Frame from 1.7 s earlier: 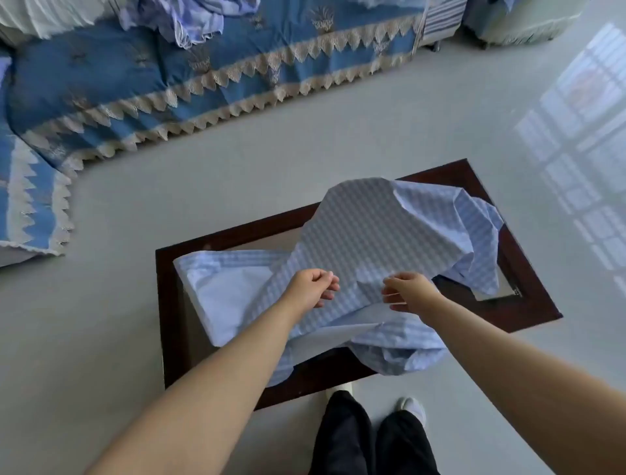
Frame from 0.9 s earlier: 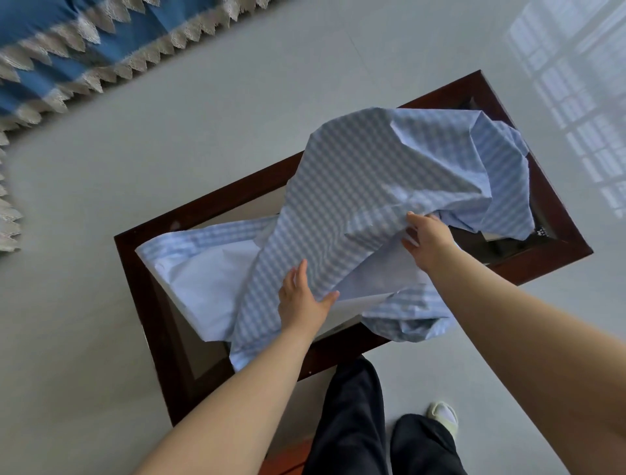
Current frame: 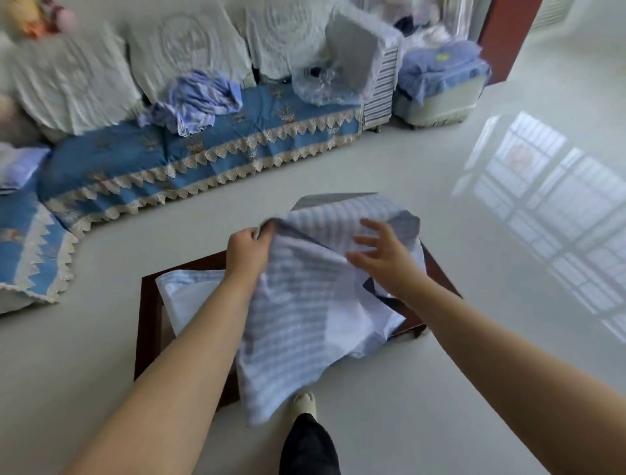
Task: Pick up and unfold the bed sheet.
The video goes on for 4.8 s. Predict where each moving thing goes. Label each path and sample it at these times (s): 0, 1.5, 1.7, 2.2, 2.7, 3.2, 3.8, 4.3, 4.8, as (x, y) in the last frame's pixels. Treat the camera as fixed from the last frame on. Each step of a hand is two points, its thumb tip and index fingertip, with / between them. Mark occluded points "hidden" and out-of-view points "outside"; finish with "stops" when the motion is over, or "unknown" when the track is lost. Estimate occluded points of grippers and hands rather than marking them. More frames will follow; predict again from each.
light blue checkered bed sheet: (308, 289) (434, 334) (493, 363) (495, 321) (545, 447) (530, 365) (547, 413) (503, 416) (412, 357)
left hand: (275, 217)/(268, 245) (412, 262)/(413, 271) (484, 281)/(468, 274) (424, 233)/(423, 236) (525, 311)/(487, 274) (361, 268)/(365, 280) outside (461, 313)/(456, 323) (271, 288)/(281, 301)
right hand: (343, 261)/(362, 220) outside/(588, 95) outside outside (556, 263)/(555, 257) outside (526, 271)/(581, 191) (537, 271)/(510, 266) (594, 255)/(561, 211)

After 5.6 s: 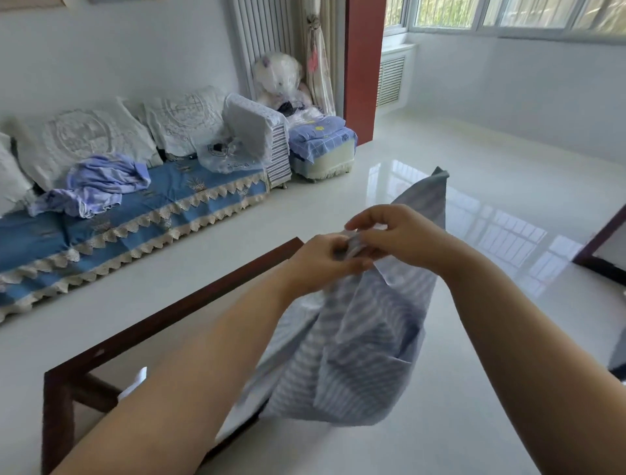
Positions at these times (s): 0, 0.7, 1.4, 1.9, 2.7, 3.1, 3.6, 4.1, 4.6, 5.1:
light blue checkered bed sheet: (347, 338) (324, 366) (301, 353) (304, 348) (291, 359) (304, 365) (300, 351) (318, 391) (311, 402) (291, 386)
left hand: (372, 259)/(370, 261) (330, 291)/(323, 296) (287, 327)/(282, 316) (278, 296)/(259, 320) (242, 332)/(227, 343) (254, 347)/(257, 348) (250, 339)/(253, 349) (302, 306)/(302, 312) (255, 366)/(247, 385) (189, 352)/(199, 347)
right hand: (357, 237)/(345, 232) (314, 288)/(319, 261) (299, 247)/(304, 251) (312, 226)/(323, 231) (311, 238)/(317, 247) (311, 246)/(309, 254) (320, 230)/(315, 233) (298, 333)/(298, 322) (295, 309)/(306, 300) (321, 261)/(333, 275)

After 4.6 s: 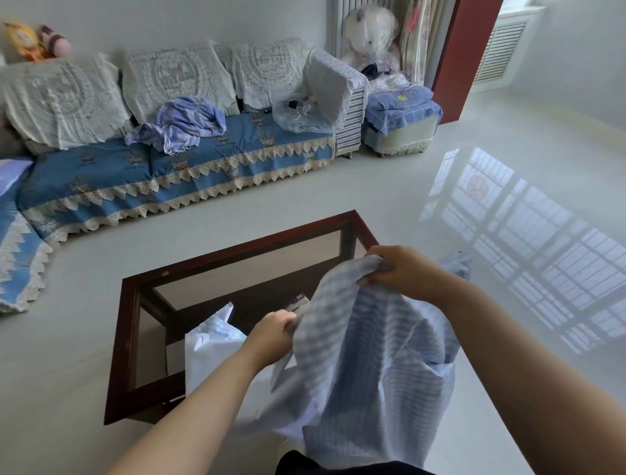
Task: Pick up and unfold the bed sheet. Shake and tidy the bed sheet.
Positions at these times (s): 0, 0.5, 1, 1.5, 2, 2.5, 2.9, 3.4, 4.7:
light blue checkered bed sheet: (352, 372) (335, 352) (329, 346) (351, 357) (491, 388) (572, 421) (561, 416) (499, 395) (476, 382)
left hand: (302, 323)/(292, 338) (245, 294)/(254, 292) (210, 264)/(212, 252) (339, 233)/(343, 230) (531, 272)/(560, 270) outside/(596, 253) outside/(619, 262) (598, 240)/(619, 275) (525, 224)/(534, 247)
right hand: (357, 280)/(369, 274) (394, 237)/(404, 255) (423, 233)/(417, 238) (410, 282)/(419, 286) (581, 313)/(592, 319) outside outside (612, 243)/(614, 266) (520, 287)/(509, 296)

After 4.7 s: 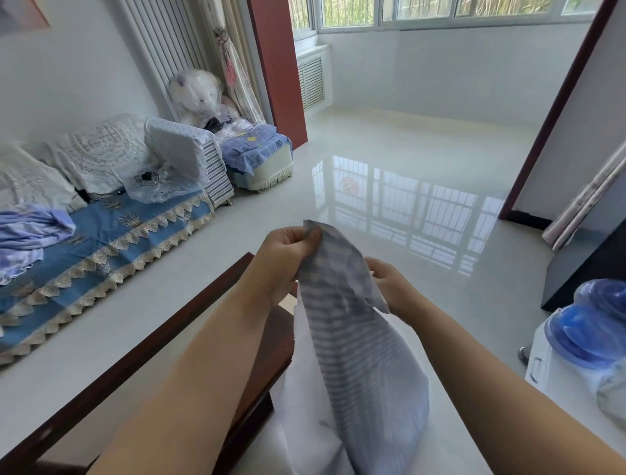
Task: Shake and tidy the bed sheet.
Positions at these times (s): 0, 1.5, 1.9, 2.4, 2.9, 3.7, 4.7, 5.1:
light blue checkered bed sheet: (352, 367) (306, 301) (288, 298) (355, 286) (358, 283) (332, 296) (357, 297) (355, 301)
left hand: (322, 230)/(335, 244) (273, 146)/(283, 150) (255, 155)/(262, 157) (264, 179)/(270, 187) (267, 155)/(275, 158) (247, 167)/(251, 170) (266, 162)/(272, 165) (271, 174)/(278, 177)
right hand: (357, 271)/(354, 281) (336, 269)/(338, 254) (335, 263)/(346, 274) (422, 184)/(421, 192) (419, 229)/(426, 243) (399, 230)/(407, 252) (439, 219)/(451, 237) (440, 234)/(455, 251)

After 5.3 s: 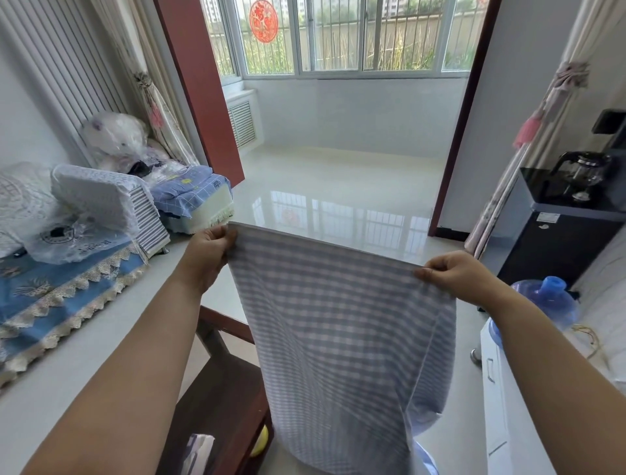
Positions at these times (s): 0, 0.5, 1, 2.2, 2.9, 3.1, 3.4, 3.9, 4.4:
light blue checkered bed sheet: (347, 353) (337, 350) (340, 387) (325, 391) (312, 409) (313, 400) (318, 389) (335, 352) (327, 329)
left hand: (237, 229)/(246, 233) (215, 226)/(228, 232) (378, 288)/(364, 250) (314, 278)/(313, 274) (337, 303)/(317, 302) (312, 275)/(294, 278) (281, 271)/(263, 269) (275, 231)/(260, 242) (263, 220)/(245, 234)
right hand: (411, 271)/(424, 287) (395, 278)/(405, 298) (359, 285)/(370, 298) (383, 383)/(387, 372) (317, 360)/(323, 311) (347, 370)/(352, 366) (391, 322)/(402, 334) (433, 286)/(437, 293) (460, 221)/(456, 223)

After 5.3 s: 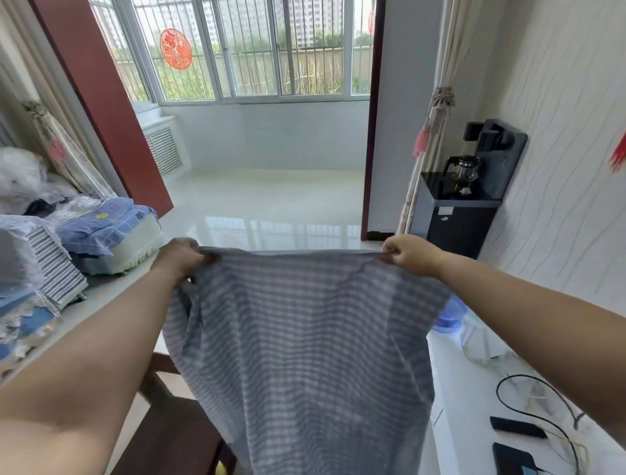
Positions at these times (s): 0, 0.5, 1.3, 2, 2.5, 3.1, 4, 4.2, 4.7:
light blue checkered bed sheet: (308, 357) (328, 356) (325, 348) (306, 329) (309, 340) (325, 332) (320, 336) (317, 349) (334, 357)
left hand: (220, 255)/(202, 264) (295, 246)/(281, 210) (303, 257)/(279, 259) (219, 254)/(208, 244) (213, 248)/(194, 257) (225, 243)/(207, 257) (201, 240)/(190, 225) (261, 224)/(256, 196) (336, 243)/(323, 247)
right hand: (385, 258)/(390, 265) (344, 238)/(351, 256) (367, 246)/(377, 249) (440, 246)/(430, 244) (423, 249)/(432, 242) (439, 215)/(447, 216) (426, 200)/(428, 214) (375, 209)/(377, 221) (326, 236)/(339, 230)

